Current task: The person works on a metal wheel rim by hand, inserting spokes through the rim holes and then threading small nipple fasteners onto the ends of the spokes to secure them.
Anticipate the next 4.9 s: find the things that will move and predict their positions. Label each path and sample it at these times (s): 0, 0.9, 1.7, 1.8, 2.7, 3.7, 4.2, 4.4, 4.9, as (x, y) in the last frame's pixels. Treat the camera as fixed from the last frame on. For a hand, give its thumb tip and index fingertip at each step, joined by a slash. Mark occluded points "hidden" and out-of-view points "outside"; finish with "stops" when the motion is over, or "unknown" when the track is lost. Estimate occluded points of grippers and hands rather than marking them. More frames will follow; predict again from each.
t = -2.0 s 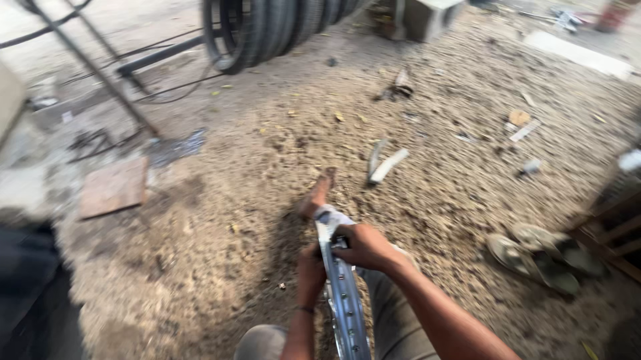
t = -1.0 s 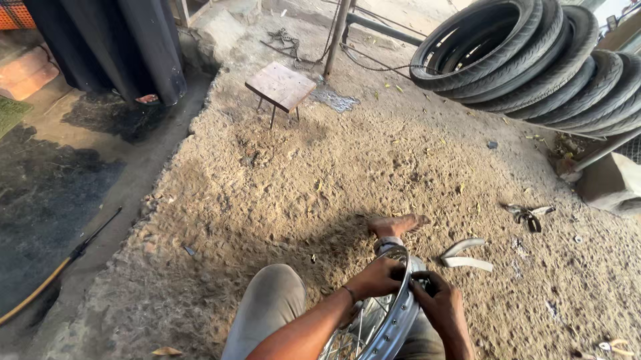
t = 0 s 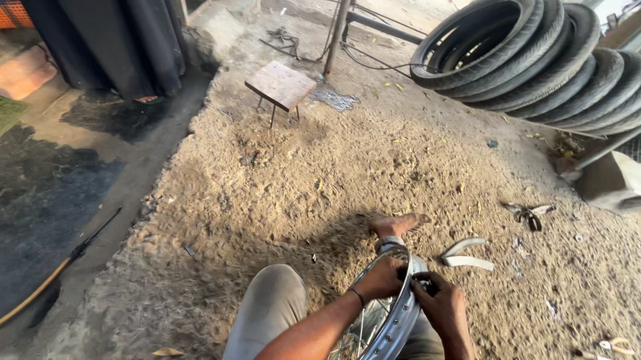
spoked metal wheel rim: (381, 318) (406, 297) (427, 313) (435, 321) (397, 298) (401, 294) (388, 317) (389, 311) (385, 321)
left hand: (406, 286)/(404, 281) (376, 237)/(376, 250) (435, 301)/(424, 304) (440, 307)/(437, 307) (407, 294)/(383, 292) (425, 265)/(407, 282) (420, 292)/(408, 304) (416, 291)/(401, 306) (411, 287)/(400, 300)
right hand: (412, 283)/(415, 279) (420, 258)/(428, 253) (492, 328)/(476, 321) (457, 341)/(451, 330) (414, 284)/(407, 280) (426, 242)/(423, 236) (424, 290)/(426, 283) (418, 318)/(417, 319) (412, 280)/(407, 276)

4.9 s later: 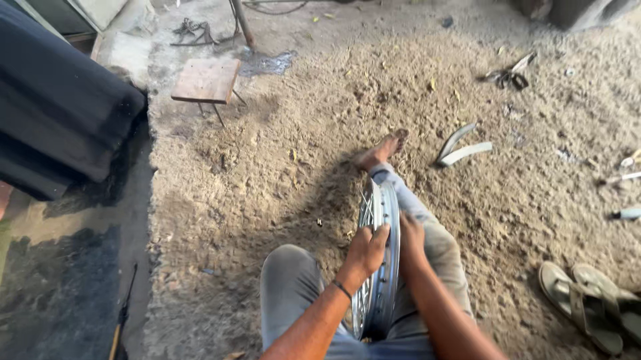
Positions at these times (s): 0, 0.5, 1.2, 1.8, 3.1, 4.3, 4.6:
left hand: (386, 221)/(384, 235) (396, 229)/(387, 249) (393, 233)/(392, 237) (396, 225)/(393, 242) (399, 229)/(392, 256) (403, 232)/(392, 259) (403, 232)/(393, 256)
right hand: (397, 210)/(392, 208) (408, 251)/(404, 247) (397, 218)/(395, 209) (419, 243)/(408, 241) (411, 229)/(407, 218) (426, 233)/(424, 230) (427, 230)/(428, 226)

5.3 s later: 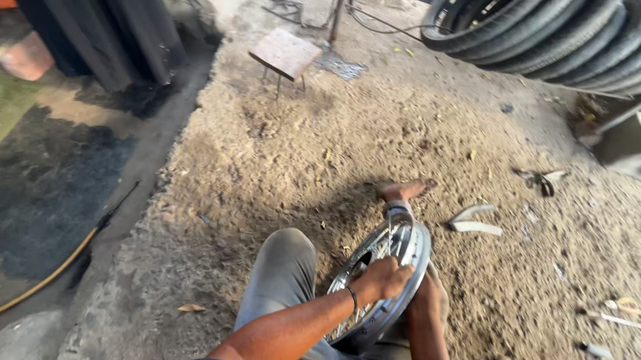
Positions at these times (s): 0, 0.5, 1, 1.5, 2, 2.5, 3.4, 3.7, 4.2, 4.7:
left hand: (415, 268)/(394, 287) (416, 268)/(392, 286) (415, 271)/(390, 289) (415, 269)/(393, 286) (417, 267)/(399, 284) (420, 267)/(400, 273) (405, 278)/(412, 272) (406, 276)/(404, 267) (407, 276)/(402, 267) (406, 273)/(400, 263)
right hand: (420, 280)/(430, 262) (420, 284)/(411, 274) (414, 288)/(410, 281) (426, 276)/(416, 267) (419, 269)/(417, 261) (429, 258)/(426, 251) (421, 259)/(425, 257) (413, 273)/(416, 266) stops

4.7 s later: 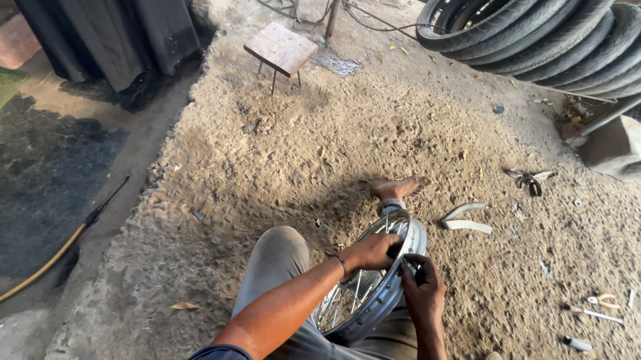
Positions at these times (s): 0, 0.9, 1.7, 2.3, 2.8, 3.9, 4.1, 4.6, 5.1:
spoked metal wheel rim: (371, 280) (371, 274) (372, 275) (363, 276) (389, 253) (402, 240) (388, 270) (389, 256) (388, 260)
left hand: (398, 264)/(392, 255) (397, 264)/(394, 258) (398, 261)/(394, 254) (397, 264)/(392, 260) (365, 210)/(373, 225) (408, 256)/(404, 256) (409, 251)/(413, 254) (411, 253)/(400, 257) (407, 257)/(399, 270)
right hand: (403, 267)/(407, 258) (403, 264)/(408, 256) (404, 262)/(409, 255) (405, 263)/(406, 255) (425, 232)/(432, 228) (443, 272)/(431, 269) (431, 265)/(423, 264) (420, 269)/(420, 268) (420, 283)/(420, 275)

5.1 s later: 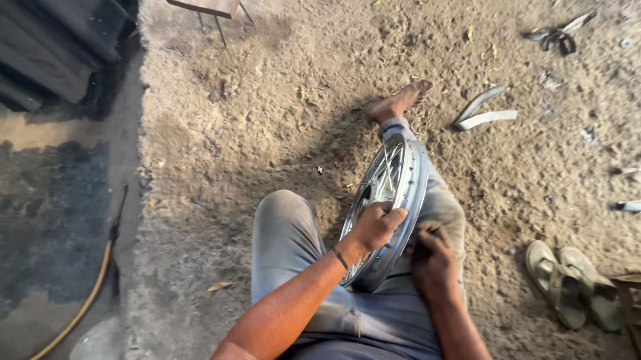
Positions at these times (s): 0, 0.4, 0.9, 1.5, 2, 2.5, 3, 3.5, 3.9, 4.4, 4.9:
spoked metal wheel rim: (385, 214) (379, 215) (379, 222) (380, 228) (379, 226) (379, 227) (374, 224) (373, 217) (377, 227) stops
left hand: (403, 207)/(399, 221) (399, 208)/(398, 222) (404, 210)/(392, 235) (402, 218)/(391, 240) (402, 215)/(395, 233) (402, 214)/(394, 232) (401, 217)/(390, 241) (402, 211)/(394, 233) (400, 203)/(393, 222) (399, 206)/(395, 219) (402, 208)/(390, 232)
right hand: (425, 229)/(423, 221) (425, 221)/(424, 212) (442, 178)/(431, 171) (437, 169)/(403, 172) (429, 185)/(416, 179) (424, 223)/(423, 217) (442, 222)/(439, 216) (422, 169)/(421, 168) (422, 191)/(417, 190) (419, 220)/(413, 216) (441, 212)/(426, 208)

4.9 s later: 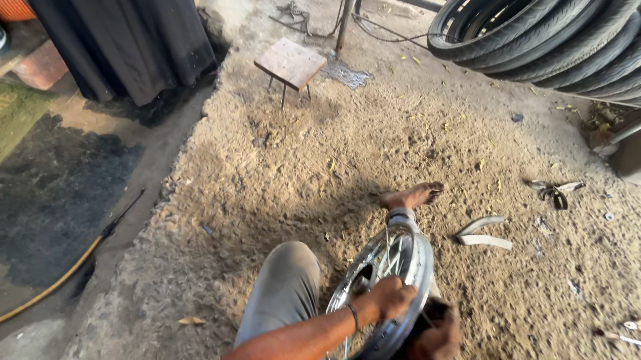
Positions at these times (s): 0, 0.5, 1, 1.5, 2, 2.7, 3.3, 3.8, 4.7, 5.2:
right hand: (443, 305)/(429, 297) (424, 261)/(417, 258) (431, 297)/(427, 294) (449, 313)/(435, 301) (420, 267)/(420, 259) (416, 318)/(412, 307) (444, 281)/(440, 270) (425, 285)/(433, 277) (433, 274)/(437, 264) (431, 288)/(431, 286)

